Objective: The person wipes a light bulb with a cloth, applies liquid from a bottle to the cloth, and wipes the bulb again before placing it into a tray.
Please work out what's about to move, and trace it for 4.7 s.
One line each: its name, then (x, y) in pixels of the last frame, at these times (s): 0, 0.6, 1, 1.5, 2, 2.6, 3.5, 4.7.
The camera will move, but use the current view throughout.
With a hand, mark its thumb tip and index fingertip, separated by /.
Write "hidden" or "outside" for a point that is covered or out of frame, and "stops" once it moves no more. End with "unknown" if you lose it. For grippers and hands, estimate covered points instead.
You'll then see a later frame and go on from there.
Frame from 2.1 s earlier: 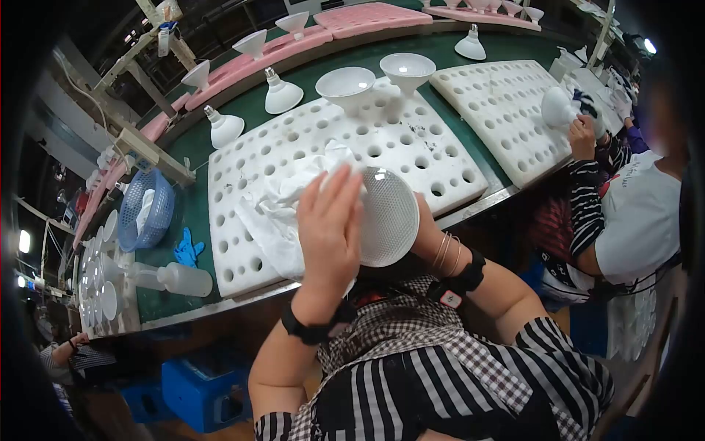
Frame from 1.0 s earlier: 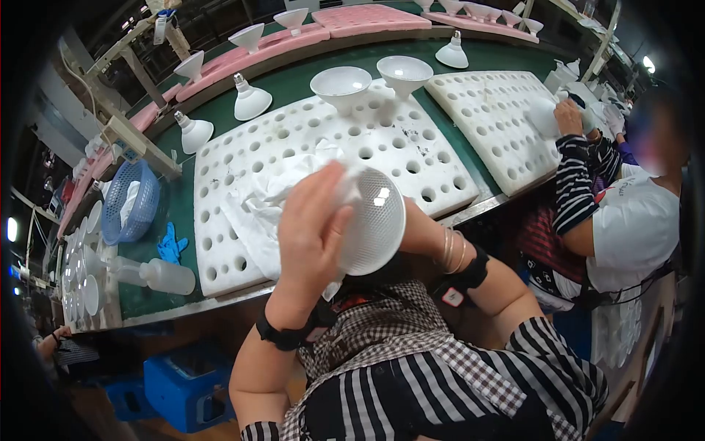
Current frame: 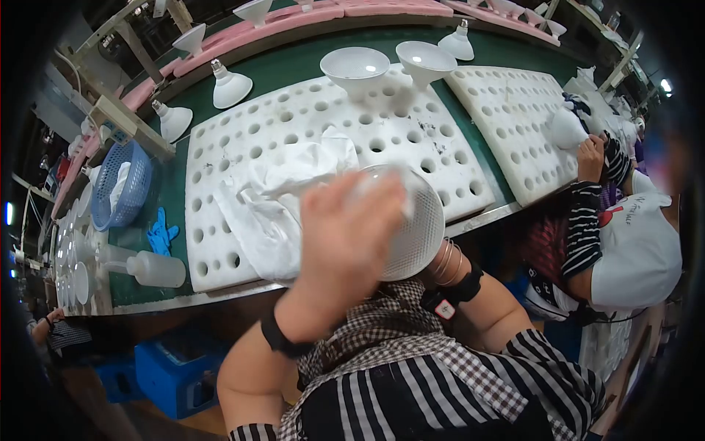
white reflector light bulb: (399, 223) (397, 218) (398, 217) (398, 217) (389, 216) (392, 203) (400, 215) (369, 225)
small white sponge: (388, 193) (319, 177) (376, 163) (344, 173) (349, 171) (419, 209) (363, 181) (427, 232)
left hand: (390, 231)/(402, 207) (313, 185)/(318, 169) (383, 204)/(398, 177) (334, 194)/(338, 170) (368, 209)/(375, 192) (409, 239)/(423, 220) (372, 215)/(381, 197) (418, 268)/(443, 244)
right hand: (381, 211)/(369, 188) (372, 224)/(365, 190) (374, 221)/(367, 196) (375, 225)/(368, 193) (373, 219)/(367, 193) (369, 217)/(355, 202) (375, 214)/(370, 183) (377, 220)/(367, 197)

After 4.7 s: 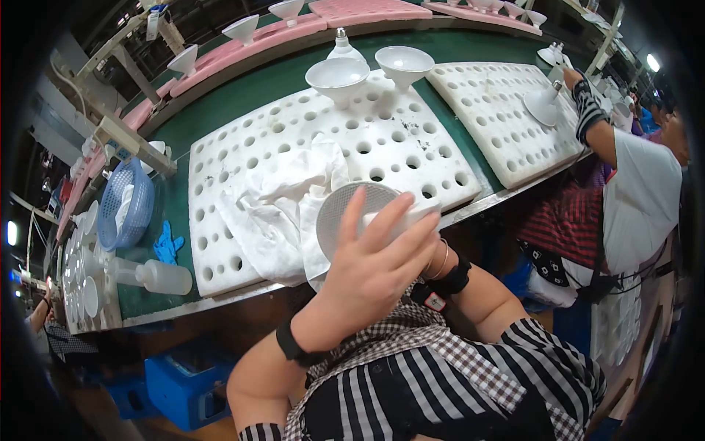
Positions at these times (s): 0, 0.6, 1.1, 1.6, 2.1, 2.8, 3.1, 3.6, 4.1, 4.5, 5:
white reflector light bulb: (358, 220) (360, 228) (354, 203) (360, 171) (351, 167) (331, 164) (335, 175) (332, 174) (324, 172) (325, 175) (335, 168)
small white sponge: (405, 217) (316, 216) (312, 208) (329, 159) (303, 195) (293, 144) (319, 163) (291, 165) (289, 159) (253, 156) (248, 210)
left hand: (400, 252)/(420, 227) (313, 221)/(313, 200) (308, 214)/(309, 193) (335, 203)/(331, 173) (312, 216)/(311, 196) (292, 159)/(294, 142) (316, 186)/(317, 164) (300, 182)/(304, 165) (299, 174)/(297, 159) (247, 162)/(251, 157) (227, 222)/(242, 206)
right hand: (364, 215)/(354, 195) (358, 219)/(360, 211) (355, 212)/(357, 201) (362, 201)/(365, 184) (362, 203)/(364, 187) (355, 188)/(362, 172) (361, 180)/(360, 194) (361, 192)/(357, 170) (355, 192)/(356, 168) (357, 200)/(358, 173) (333, 229)/(332, 220)

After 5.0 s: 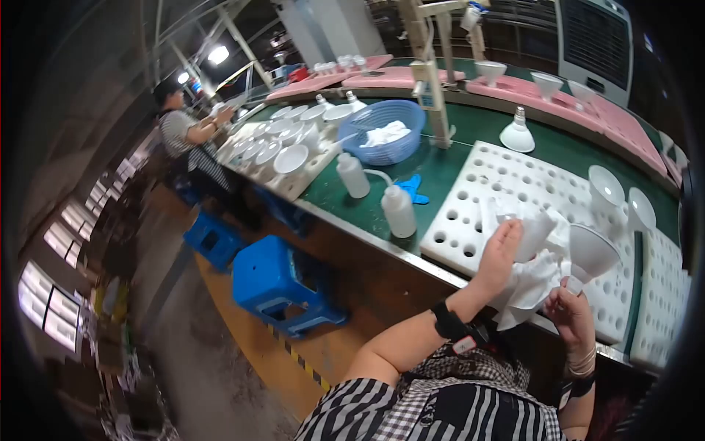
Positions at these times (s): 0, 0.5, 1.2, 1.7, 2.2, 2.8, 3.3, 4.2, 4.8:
white reflector light bulb: (589, 256) (580, 240) (589, 234) (589, 236) (586, 235) (580, 233) (583, 234) (587, 231) (579, 249)
small white sponge: (533, 235) (541, 232) (553, 242) (553, 242) (549, 242) (546, 247) (547, 245) (550, 246) (549, 273)
translucent squeeze bottle: (399, 212) (399, 212) (399, 212) (401, 204) (493, 299) (508, 293) (443, 226) (415, 200) (415, 200)
left hand: (517, 229)/(527, 228) (526, 226)/(529, 228) (413, 242)/(382, 221) (420, 211)/(387, 194) (498, 309)/(501, 275) (516, 301)/(514, 276) (452, 239)/(438, 207) (453, 231)/(448, 215) (545, 271)/(545, 269)
right hand: (561, 291)/(561, 285) (545, 262)/(546, 256) (560, 253)/(562, 251) (559, 256)/(560, 251) (556, 254)/(559, 252) (553, 256)/(557, 254) (553, 257)/(557, 252) (560, 255)/(560, 250) (557, 276)/(547, 278)

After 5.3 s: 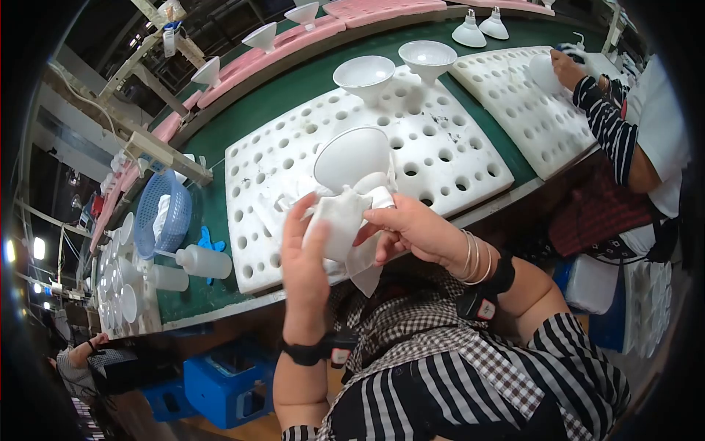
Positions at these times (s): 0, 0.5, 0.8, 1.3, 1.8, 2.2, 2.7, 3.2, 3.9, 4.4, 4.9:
white reflector light bulb: (356, 163) (360, 163) (364, 165) (366, 161) (362, 164) (364, 169) (368, 169) (367, 166) (363, 171) (348, 170) (353, 218)
small white sponge: (339, 224) (351, 175) (313, 162) (359, 160) (314, 155) (307, 148) (295, 159) (313, 155) (284, 153) hidden hidden
left hand: (319, 224)/(311, 199) (347, 198)/(355, 177) (324, 168)/(327, 146) (351, 178)/(361, 157) (321, 160)/(324, 145) (319, 164)/(322, 145) (296, 163)/(295, 151) (324, 172)/(331, 153) (294, 161)/(294, 144) (365, 215)/(362, 188) (315, 216)/(313, 188)
right hand: (368, 212)/(360, 216) (375, 215)/(371, 221) (388, 208)/(389, 217) (385, 207)/(390, 215) (387, 208)/(391, 216) (386, 214)/(390, 218) (388, 215)/(392, 219) (389, 210)/(395, 219) (389, 213)/(391, 218) (371, 237)/(369, 231) (393, 244)/(368, 142)

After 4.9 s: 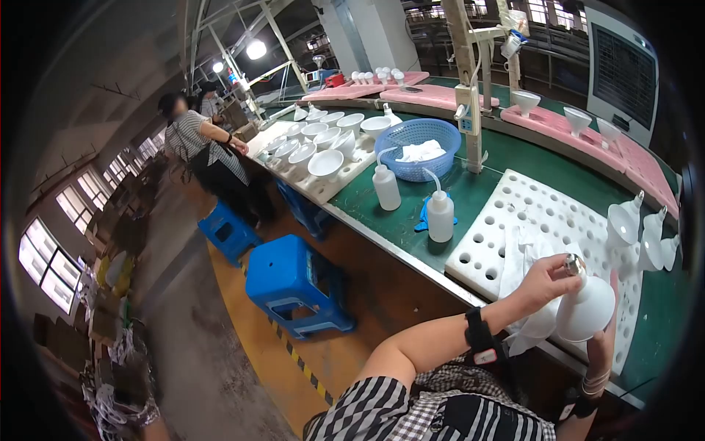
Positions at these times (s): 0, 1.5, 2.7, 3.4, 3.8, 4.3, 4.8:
white reflector light bulb: (584, 303) (578, 319) (591, 315) (593, 314) (590, 312) (588, 321) (586, 313)
small white sponge: hidden (567, 269) (579, 264) (593, 291) (602, 291) (580, 269) (578, 274)
left hand: (576, 282)/(582, 267) (579, 272)/(576, 274) (590, 272)/(586, 271) (578, 307)/(595, 296) (585, 301)/(598, 292) (586, 278)/(586, 265) (581, 260)/(583, 261)
right hand: (599, 332)/(612, 273) (598, 333)/(593, 304) (598, 340)/(601, 302) (580, 336)/(614, 292) (615, 312)/(599, 296) (620, 310)/(585, 301) (590, 333)/(614, 300)

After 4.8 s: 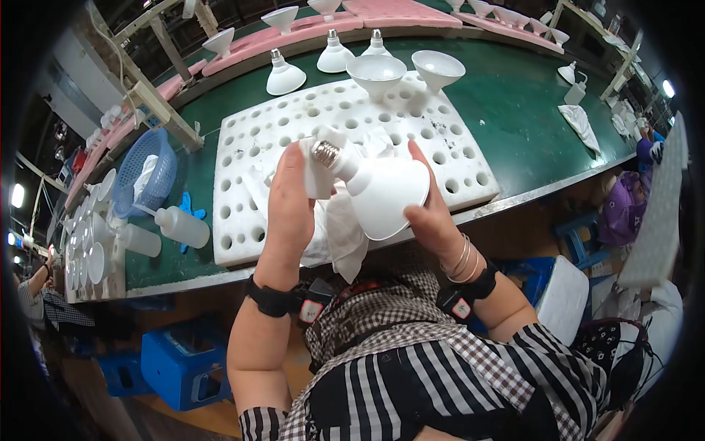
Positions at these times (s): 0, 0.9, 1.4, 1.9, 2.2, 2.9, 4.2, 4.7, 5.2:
white reflector light bulb: (380, 190) (411, 185) (394, 205) (411, 193) (414, 200) (436, 185) (454, 204) (311, 54) (310, 64)
small white sponge: (316, 171) (272, 186) (272, 186) (272, 186) (272, 186) (272, 186) (272, 186) (272, 186) hidden
white cloth: (328, 212) (330, 194) (362, 191) (318, 169) (376, 191) (318, 144) (364, 185) stops
left hand: (312, 152)/(321, 148) (330, 197)/(322, 170) (355, 155)/(355, 155) (330, 149)/(328, 127) (367, 143)/(362, 146) (321, 149)/(309, 124) (448, 207)/(450, 162) (286, 36)/(285, 40) (299, 51)/(295, 48)
right hand: (400, 211)/(412, 145) (453, 156)/(404, 161) (422, 171)/(387, 172) (443, 154)/(386, 173) (444, 159)/(389, 172) (475, 155)/(410, 162) (472, 161)/(407, 182) (457, 166)/(429, 166) (455, 174)/(438, 156)

